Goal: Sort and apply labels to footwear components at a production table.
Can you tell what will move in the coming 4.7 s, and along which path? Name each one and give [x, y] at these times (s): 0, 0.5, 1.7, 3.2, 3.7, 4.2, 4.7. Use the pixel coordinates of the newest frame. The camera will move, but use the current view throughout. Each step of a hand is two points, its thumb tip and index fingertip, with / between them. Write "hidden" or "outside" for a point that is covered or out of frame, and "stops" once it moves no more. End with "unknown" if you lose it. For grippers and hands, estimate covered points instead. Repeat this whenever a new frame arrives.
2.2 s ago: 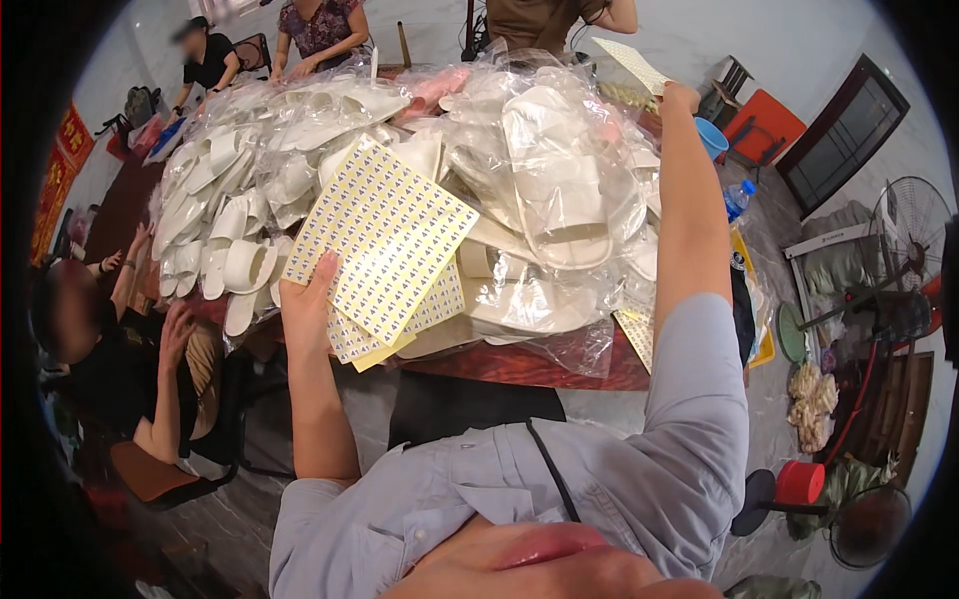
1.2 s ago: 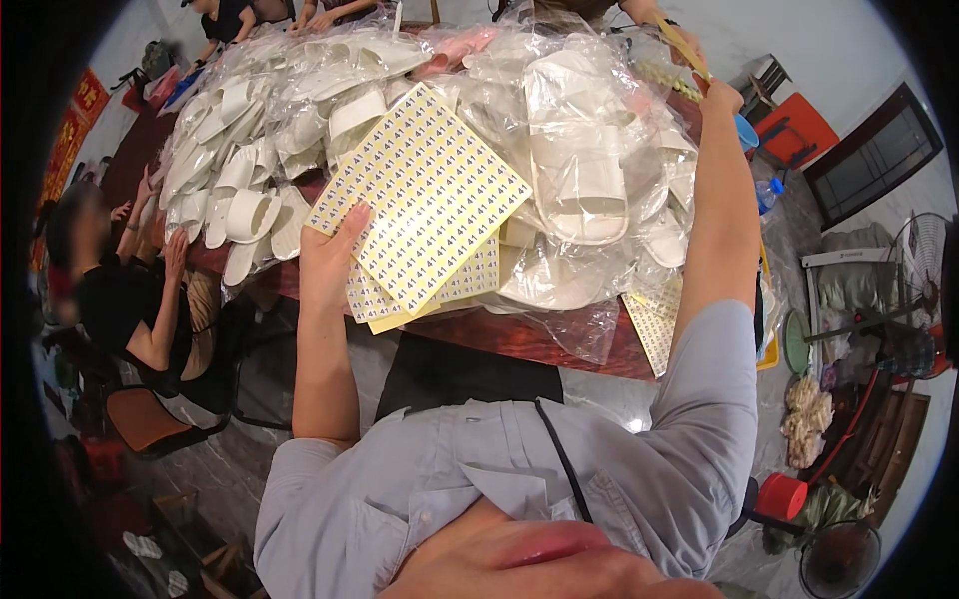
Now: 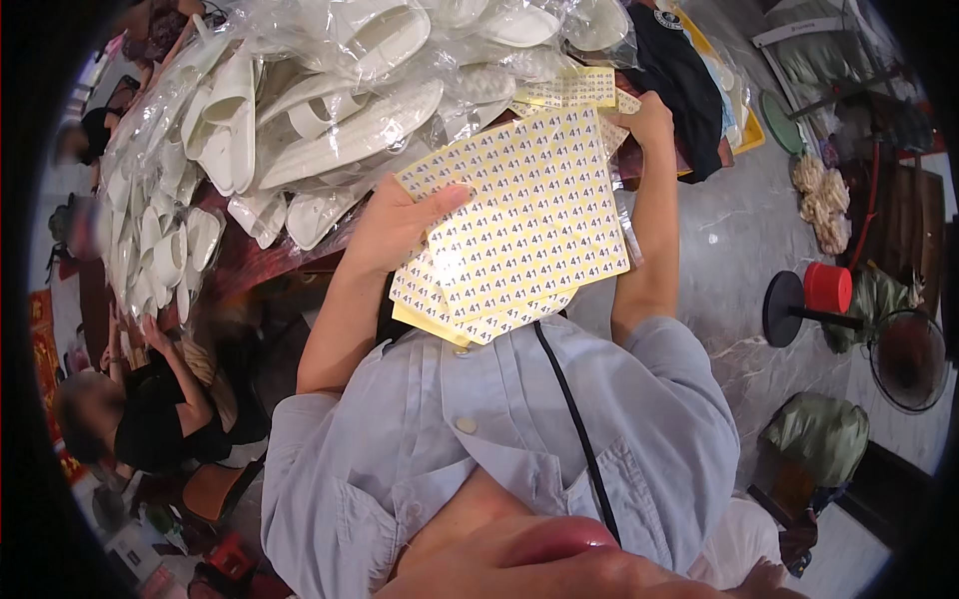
stack of size 41 sticker sheets: [512, 222] [562, 169] [535, 197] [539, 185] [533, 186] [532, 186] [568, 166]
pack of size 43 sticker sheets: [607, 135] [680, 117] [640, 133] [584, 152] [582, 153] [577, 153] [598, 139]
left hand: [465, 190]/[473, 180] [540, 146]/[540, 141] [534, 162]/[539, 158] [557, 136]/[552, 122] [549, 117]/[552, 125] [541, 111]/[550, 123] [543, 110]/[552, 125]
right hand: [614, 118]/[638, 106] [727, 134]/[739, 133] [687, 134]/[692, 131] [650, 182]/[656, 167] [672, 166]/[672, 159] [627, 195]/[611, 171] [660, 170]/[657, 156]

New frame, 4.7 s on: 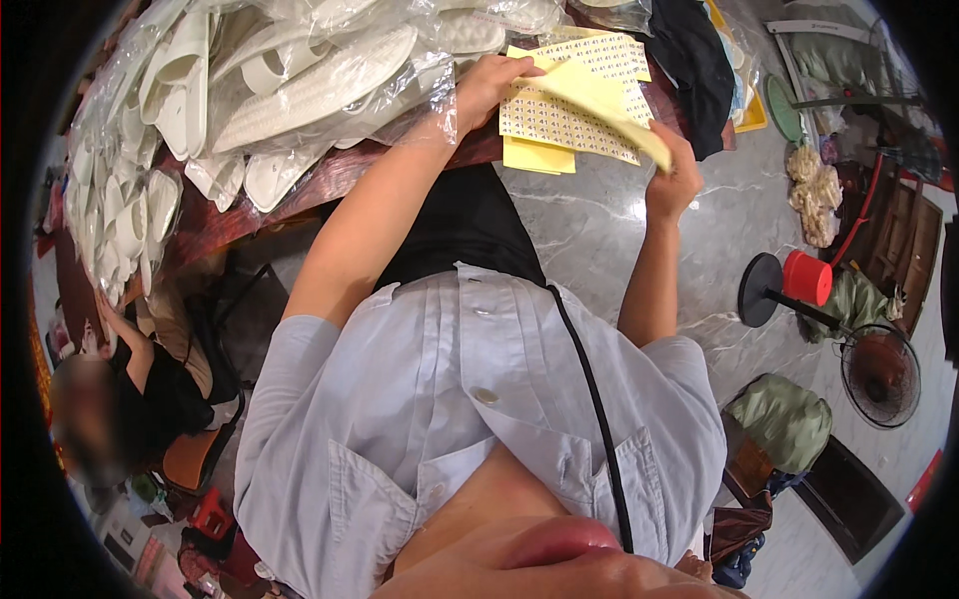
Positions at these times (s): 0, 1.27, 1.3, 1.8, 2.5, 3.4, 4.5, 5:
stack of size 41 sticker sheets: [557, 126] [538, 148] [538, 148] [537, 150] [535, 150] [539, 150] stops
pack of size 43 sticker sheets: [596, 105] [580, 101] [580, 101] [579, 99] [577, 100] [582, 95] stops
right hand: [658, 144]/[657, 129] [632, 126]/[631, 121] [633, 126]/[633, 121] [650, 133]/[655, 124] [604, 177]/[622, 167] [619, 166]/[626, 169] [636, 137]/[641, 143] [647, 128]/[648, 128]

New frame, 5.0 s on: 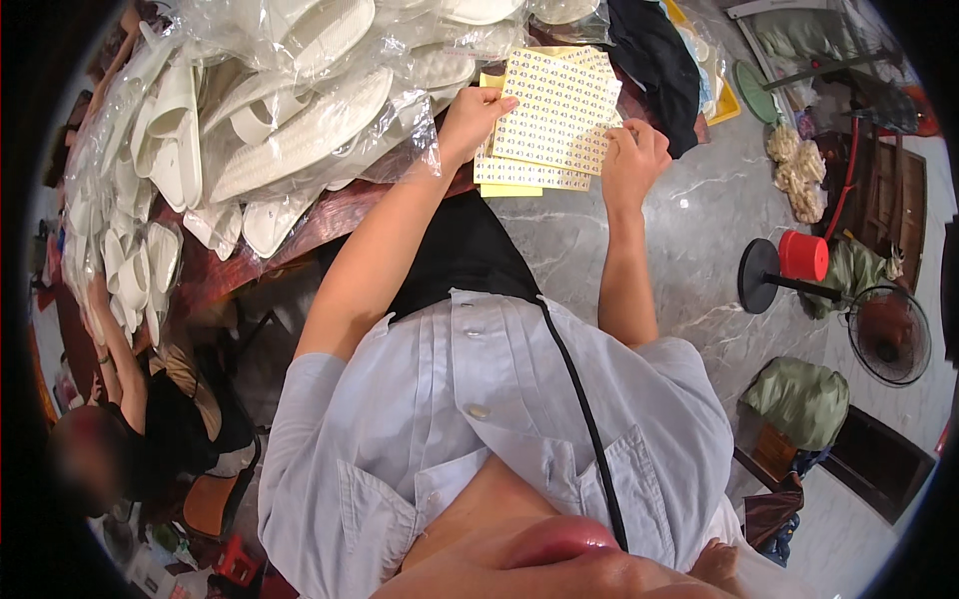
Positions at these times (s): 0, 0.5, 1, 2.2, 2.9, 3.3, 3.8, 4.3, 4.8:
stack of size 41 sticker sheets: [524, 171] [525, 171] [527, 172] [523, 169] [518, 164] [518, 165] [537, 158] stops
single sticker sheet: hidden hidden hidden hidden hidden hidden [631, 104] outside hidden
right hand: [620, 138]/[621, 137] [604, 108]/[616, 111] [639, 112]/[641, 116] [618, 127]/[619, 132] [629, 118]/[616, 108] [620, 121]/[611, 116] [673, 106]/[672, 110] [771, 22]/[765, 19] outside

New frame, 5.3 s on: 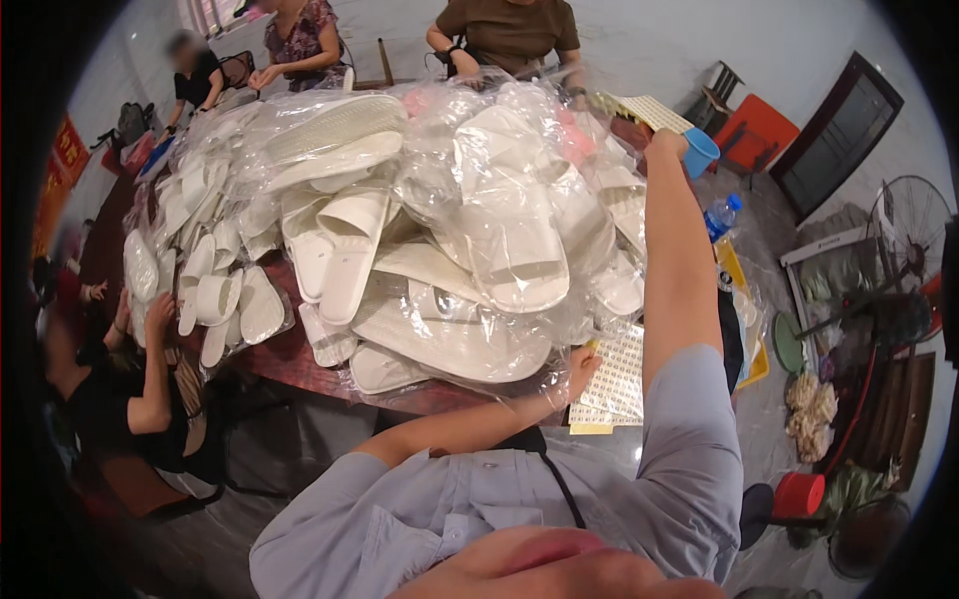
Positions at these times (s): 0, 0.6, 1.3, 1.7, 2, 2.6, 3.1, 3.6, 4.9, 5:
stack of size 41 sticker sheets: [596, 416] [594, 420] [584, 416] [564, 411] [604, 421] [597, 408] [600, 411] [588, 406] stops
pack of size 43 sticker sheets: [614, 377] [611, 384] [599, 379] [575, 370] [633, 381] [620, 371] [631, 370] [621, 365] stops
single sticker sheet: [655, 114] [647, 126] [622, 131] [558, 117] hidden hidden hidden hidden hidden hidden
left hand: [599, 360]/[595, 364] [597, 365]/[591, 368] [585, 362]/[580, 364] [562, 360]/[557, 362] [600, 365]/[594, 369] [595, 355]/[591, 358] [591, 349]/[591, 353] [592, 349]/[593, 355] [590, 342]/[592, 348] [590, 341]/[593, 344]
right hand: [661, 132]/[663, 127] [652, 140]/[652, 137] [624, 149]/[627, 147] [578, 146]/[582, 144] [709, 93]/[716, 98] [899, 213]/[919, 240] [754, 333]/[765, 317] [667, 379]/[675, 375] [653, 378]/[672, 364] [660, 380]/[676, 364]

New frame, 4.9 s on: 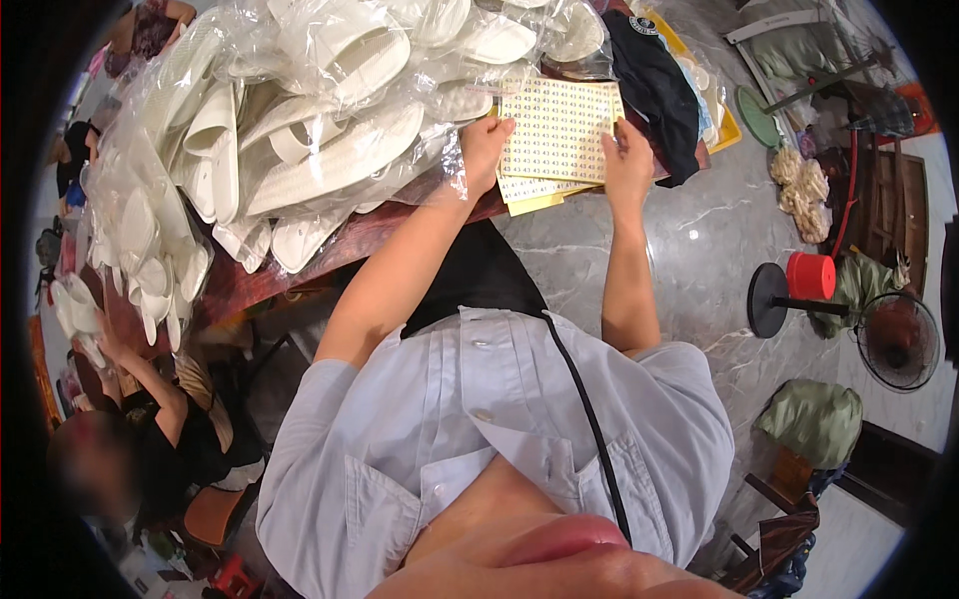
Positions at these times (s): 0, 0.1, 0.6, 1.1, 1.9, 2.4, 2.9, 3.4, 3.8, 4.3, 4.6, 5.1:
stack of size 41 sticker sheets: [539, 186] [536, 185] [536, 163] [562, 128] [563, 175] [582, 177] [592, 177] [584, 166] stops
pack of size 43 sticker sheets: [557, 130] [554, 129] [610, 134] [589, 155] [576, 131] [590, 125] [629, 134] [584, 100] [578, 103] stops
left hand: [512, 123]/[518, 129] [511, 121]/[518, 125] [515, 144]/[519, 133] [548, 122]/[555, 110] [541, 143]/[536, 115] [565, 160]/[551, 129] [561, 151]/[553, 123] [544, 148]/[536, 112] [549, 154]/[548, 117] [557, 174]/[568, 143] [568, 183]/[578, 150] [565, 193]/[576, 158]
right hand: [599, 141]/[617, 123] [608, 141]/[623, 122] [655, 153]/[676, 138] [638, 160]/[644, 140] [626, 132]/[629, 121] [642, 115]/[640, 106] [685, 135]/[680, 119] [630, 109]/[625, 96] [614, 107]/[617, 94] [616, 23]/[632, 12] outside outside

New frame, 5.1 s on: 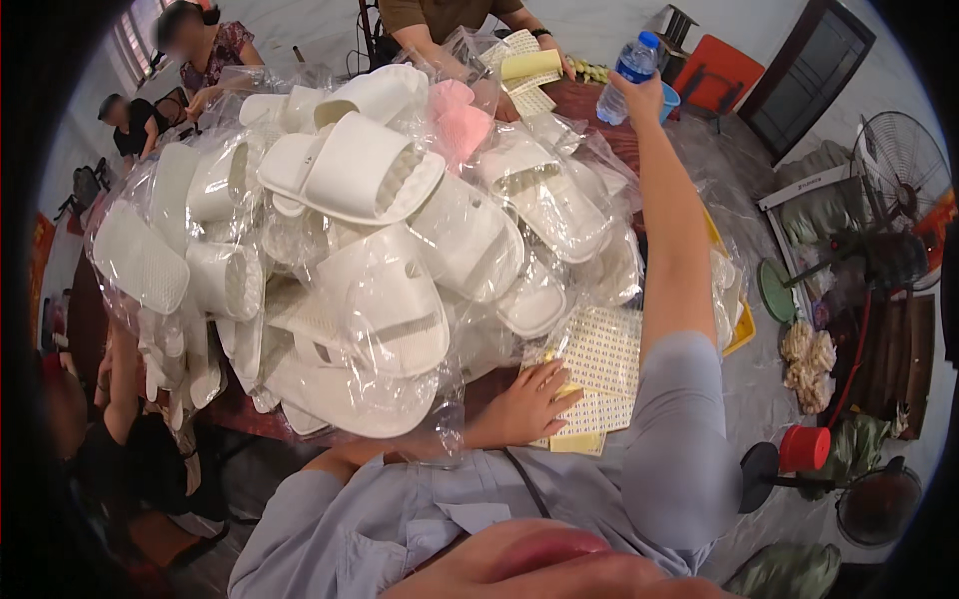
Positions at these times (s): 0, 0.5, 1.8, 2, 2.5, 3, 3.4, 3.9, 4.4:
water bottle with blue cap: [629, 78] [593, 100] hidden hidden hidden [508, 99] stops
left hand: [566, 423]/[584, 392] [561, 422]/[580, 394] [536, 430]/[551, 420] [484, 446]/[500, 441] [447, 453]/[458, 447] [360, 454]/[370, 458] [341, 397]/[344, 390] [336, 401]/[341, 391] [354, 497]/[350, 495]
right hand: [611, 76]/[640, 71] [577, 101]/[603, 97] [649, 346]/[654, 332] [648, 372]/[653, 361] [591, 356]/[601, 341] [511, 450]/[509, 446] [489, 365]/[488, 354] [483, 371]/[481, 356] [491, 478]/[493, 474]

